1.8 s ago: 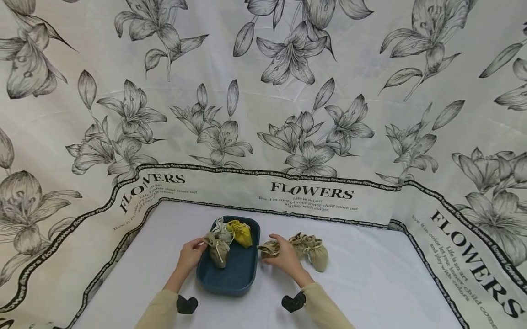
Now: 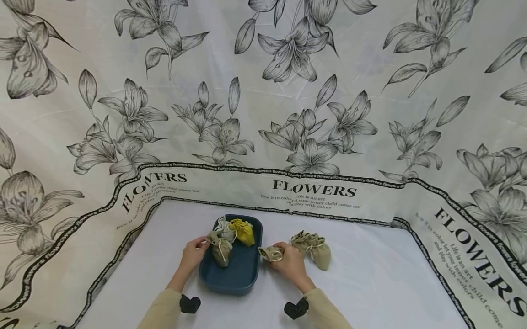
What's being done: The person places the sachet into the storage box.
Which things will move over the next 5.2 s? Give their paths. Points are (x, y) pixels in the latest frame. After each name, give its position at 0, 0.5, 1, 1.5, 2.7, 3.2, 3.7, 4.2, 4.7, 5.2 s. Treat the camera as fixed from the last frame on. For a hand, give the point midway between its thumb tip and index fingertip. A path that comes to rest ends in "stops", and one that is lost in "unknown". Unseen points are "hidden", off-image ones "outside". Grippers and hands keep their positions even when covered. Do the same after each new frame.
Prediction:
khaki drawstring sachet: (273, 254) (271, 250) (264, 240) (249, 237) (241, 245) (242, 248) (238, 250) (240, 253) stops
right hand: (280, 254) (278, 251) (271, 240) (258, 235) (249, 243) (250, 245) (250, 247) (256, 243) (277, 240) (300, 243)

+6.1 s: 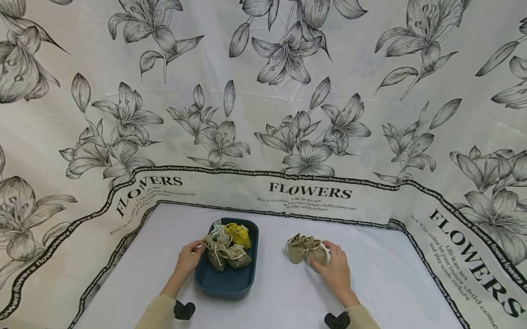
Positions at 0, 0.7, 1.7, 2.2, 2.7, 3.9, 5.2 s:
khaki drawstring sachet: (318, 254) (316, 251) (319, 251) (319, 257) (315, 256) (256, 251) (215, 267)
right hand: (324, 249) (322, 250) (325, 251) (326, 254) (322, 254) (263, 250) (223, 266)

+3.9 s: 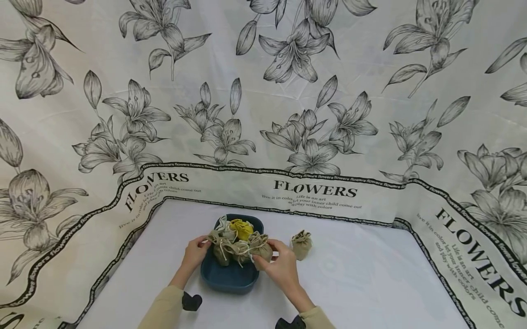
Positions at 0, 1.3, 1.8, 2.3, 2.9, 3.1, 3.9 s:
khaki drawstring sachet: (260, 249) (220, 263) (216, 267) (214, 270) stops
right hand: (267, 248) (228, 263) (226, 267) (223, 268) (237, 258) (247, 250) (292, 231)

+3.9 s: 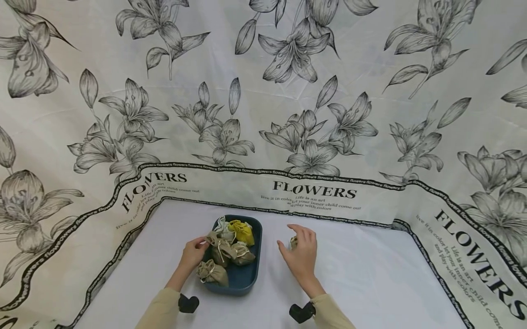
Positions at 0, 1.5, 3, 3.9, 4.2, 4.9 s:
khaki drawstring sachet: (295, 243) (299, 242) (294, 256) (262, 250) (247, 256) (241, 265)
right hand: (291, 233) (305, 239) (300, 252) (269, 247) (254, 253) (248, 265)

